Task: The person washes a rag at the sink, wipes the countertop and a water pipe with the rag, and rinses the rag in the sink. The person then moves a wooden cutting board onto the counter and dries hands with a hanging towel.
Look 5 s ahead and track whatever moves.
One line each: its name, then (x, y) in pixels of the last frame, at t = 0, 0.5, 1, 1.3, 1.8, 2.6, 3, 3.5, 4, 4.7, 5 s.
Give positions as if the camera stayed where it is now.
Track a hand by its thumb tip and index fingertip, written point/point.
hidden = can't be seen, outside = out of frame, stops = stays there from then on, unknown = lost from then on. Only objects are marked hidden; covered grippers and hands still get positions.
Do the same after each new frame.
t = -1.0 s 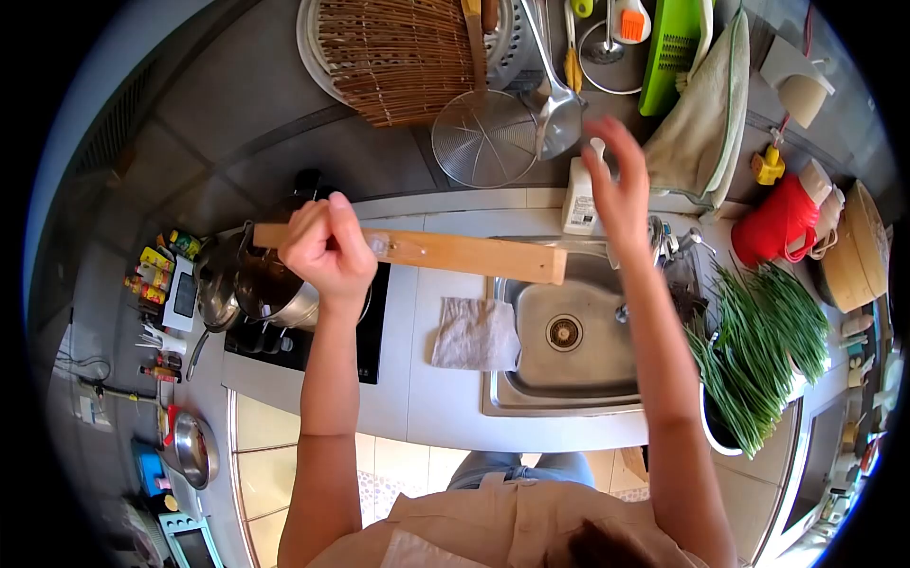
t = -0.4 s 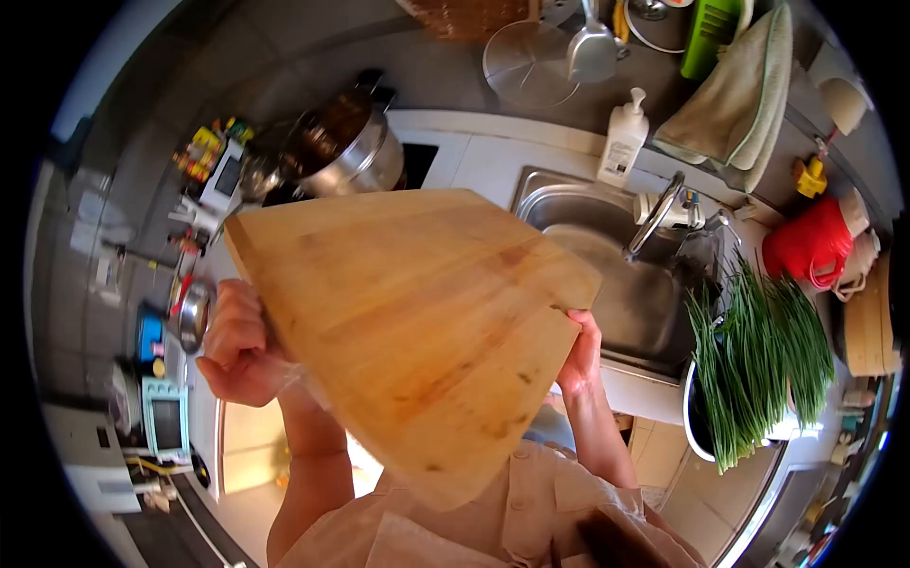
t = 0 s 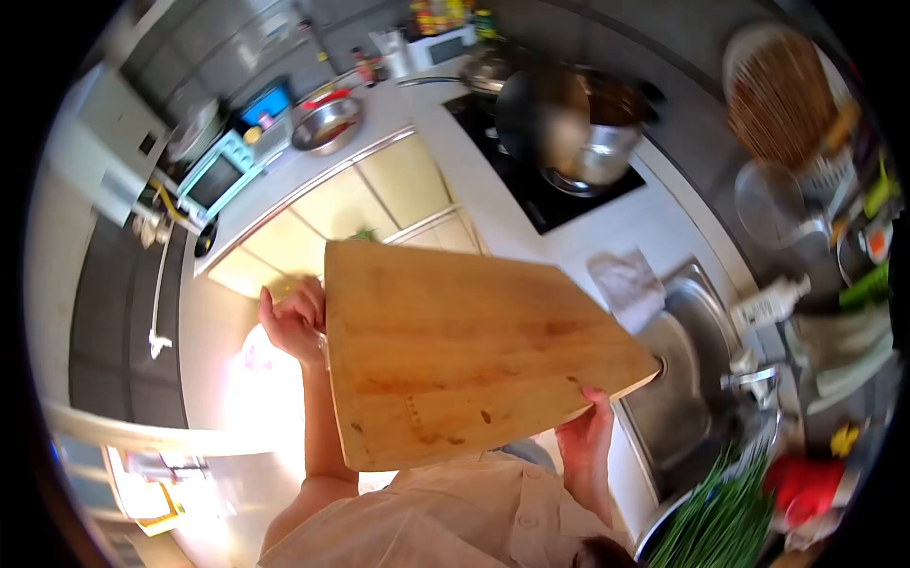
wooden cutting board: (462, 348) (305, 296) (323, 214) (347, 165) (346, 151) (353, 154) (336, 149) (325, 143) (347, 126) stops
steel bowl with chopped meat: (327, 124) (327, 124) (327, 124) (327, 124) (327, 124) (293, 161) (246, 202) stops
left hand: (264, 293)/(301, 331) (212, 351)/(221, 341) (262, 253)/(272, 248) (290, 192)/(299, 194) (303, 172)/(317, 175) (282, 193)/(282, 193) (246, 230)/(246, 230) (258, 191)/(273, 197) (307, 158)/(304, 165) (316, 153)/(309, 163) (316, 159)/(309, 166)
right hand: (588, 389)/(582, 365) (347, 273)/(349, 269) (352, 189)/(356, 189) (375, 151)/(380, 151) (356, 138)/(368, 138) (358, 136)/(374, 138) (344, 131)/(356, 131) (333, 129)/(341, 129) (361, 128)/(364, 132) (351, 138)/(356, 144) (345, 99)/(351, 101)

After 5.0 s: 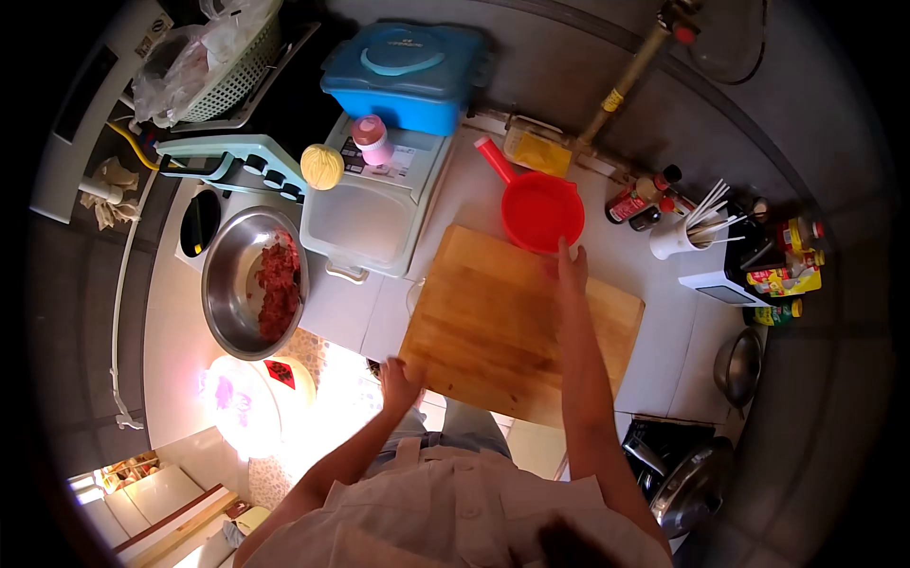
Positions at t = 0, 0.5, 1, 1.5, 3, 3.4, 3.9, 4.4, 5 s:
red plastic water scoop: (542, 212) (581, 228) (582, 198) (576, 198) hidden hidden hidden hidden hidden
left hand: (424, 369)/(403, 362) (465, 378)/(470, 379) (472, 375)/(475, 372) (468, 371)/(476, 383) outside outside outside unknown
right hand: (565, 241)/(568, 245) (612, 245)/(609, 251) (614, 218)/(619, 215) (549, 294)/(550, 288) outside outside outside outside unknown

